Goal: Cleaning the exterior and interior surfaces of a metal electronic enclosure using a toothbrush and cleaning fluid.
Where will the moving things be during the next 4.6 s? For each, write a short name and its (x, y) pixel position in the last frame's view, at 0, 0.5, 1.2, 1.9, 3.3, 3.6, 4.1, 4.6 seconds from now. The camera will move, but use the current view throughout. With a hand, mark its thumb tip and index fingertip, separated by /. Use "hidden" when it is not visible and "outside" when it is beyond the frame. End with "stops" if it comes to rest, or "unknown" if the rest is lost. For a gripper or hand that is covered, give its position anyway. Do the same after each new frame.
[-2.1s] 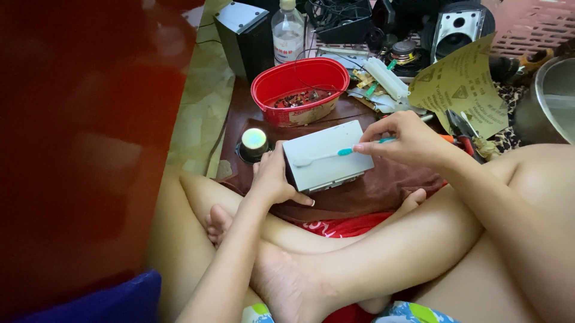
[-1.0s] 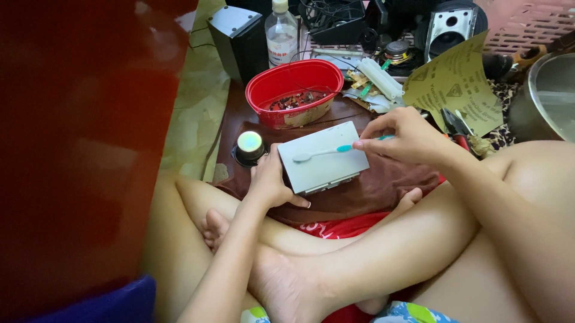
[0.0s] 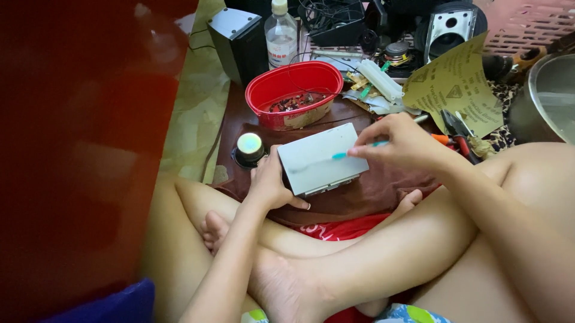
white and teal toothbrush: (341, 155) (330, 151) (382, 126) (394, 132) (401, 131) (399, 136) stops
right hand: (355, 149)/(356, 149) (344, 146)/(346, 145) (397, 127)/(402, 128) (412, 133)/(416, 132) (418, 135)/(421, 135) (418, 136)/(420, 134) (418, 138)/(424, 137) (414, 140)/(419, 140)

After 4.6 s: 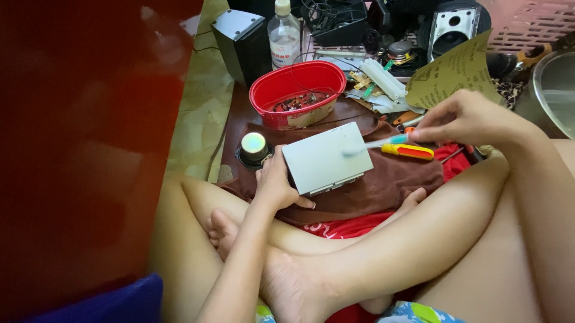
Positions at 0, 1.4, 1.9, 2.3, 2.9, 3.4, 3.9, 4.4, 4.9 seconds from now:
white and teal toothbrush: (399, 139) (377, 145) (374, 153) (366, 155) (372, 146) (370, 147) (366, 156) stops
right hand: (417, 139)/(421, 139) (393, 146)/(403, 146) (388, 154)/(400, 156) (382, 156)/(394, 156) (386, 148)/(399, 150) (384, 151)/(395, 151) (384, 154)/(390, 154) stops

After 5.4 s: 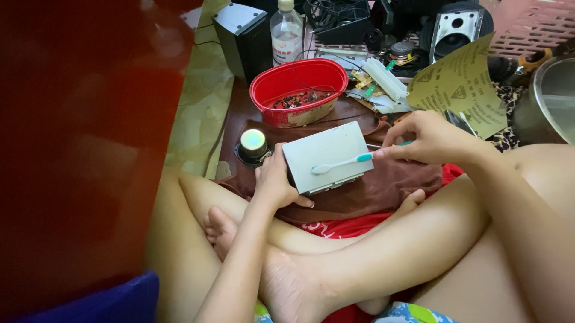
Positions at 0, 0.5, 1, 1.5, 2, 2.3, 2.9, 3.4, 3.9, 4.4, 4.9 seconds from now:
white and teal toothbrush: (365, 157) (365, 157) (366, 158) (365, 151) (364, 151) (360, 154) (359, 155) (363, 148) (365, 140) (371, 129) (368, 136)
right hand: (384, 156)/(389, 154) (384, 155)/(391, 154) (381, 158)/(391, 157) (386, 153)/(390, 152) (384, 153)/(388, 153) (378, 154)/(385, 154) (378, 152)/(383, 150) (381, 151)/(386, 149) (380, 145)/(385, 143) (392, 130)/(390, 124) (384, 117)/(383, 117)

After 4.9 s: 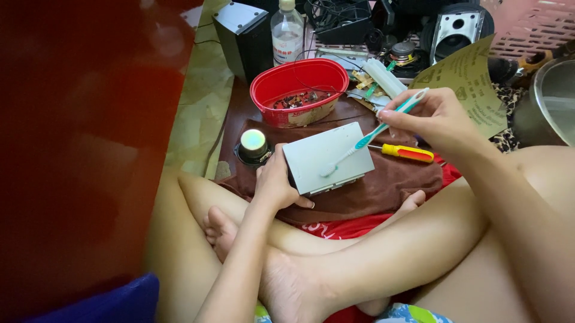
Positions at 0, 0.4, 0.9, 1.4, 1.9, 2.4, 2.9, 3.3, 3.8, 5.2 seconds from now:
white and teal toothbrush: (369, 137) (363, 133) (360, 147) (368, 145) (382, 133) (387, 126) (387, 133) (385, 123) (382, 125) (398, 122)
right hand: (386, 118)/(385, 118) (383, 117)/(380, 115) (379, 130)/(375, 131) (383, 128)/(380, 126) (398, 114)/(397, 109) (406, 91)/(407, 99) (402, 95)/(400, 106) (400, 93)/(399, 104) (400, 93)/(399, 104) (409, 88)/(408, 98)

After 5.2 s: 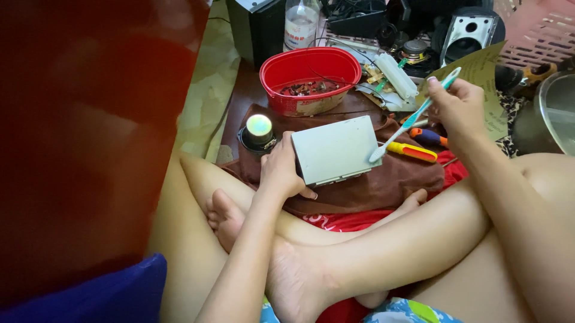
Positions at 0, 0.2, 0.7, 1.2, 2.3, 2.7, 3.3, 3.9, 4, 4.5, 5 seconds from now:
white and teal toothbrush: (412, 118) (406, 128) (414, 123) (420, 114) (424, 113) (422, 116) (415, 117) (413, 117) (421, 110) (412, 117) (406, 110)
right hand: (429, 85)/(426, 95) (422, 89)/(421, 99) (431, 83)/(428, 93) (445, 76)/(439, 89) (448, 74)/(442, 87) (446, 75)/(438, 89) (441, 79)/(434, 93) (438, 80)/(430, 94) (447, 76)/(439, 90) (439, 77)/(432, 94) (434, 81)/(433, 87)

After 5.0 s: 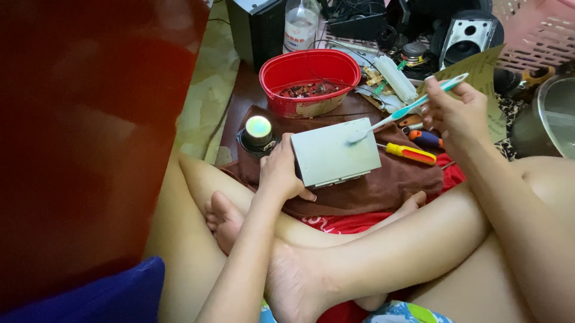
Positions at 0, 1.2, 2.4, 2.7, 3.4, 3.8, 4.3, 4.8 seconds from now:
white and teal toothbrush: (404, 111) (395, 118) (393, 110) (391, 114) (387, 118) (383, 111) (389, 113) (399, 115)
left hand: (309, 199)/(293, 145) (309, 199)/(294, 145) (309, 199)/(293, 144) (309, 199)/(293, 144) (309, 201)/(296, 144) (319, 203)/(294, 150) (319, 202)/(296, 148) (329, 200)/(307, 145)
right hand: (432, 82)/(432, 88) (424, 86)/(421, 89) (424, 84)/(417, 92) (421, 87)/(414, 94) (415, 91)/(410, 95) (406, 80)/(406, 85) (417, 80)/(413, 87) (426, 83)/(425, 89)

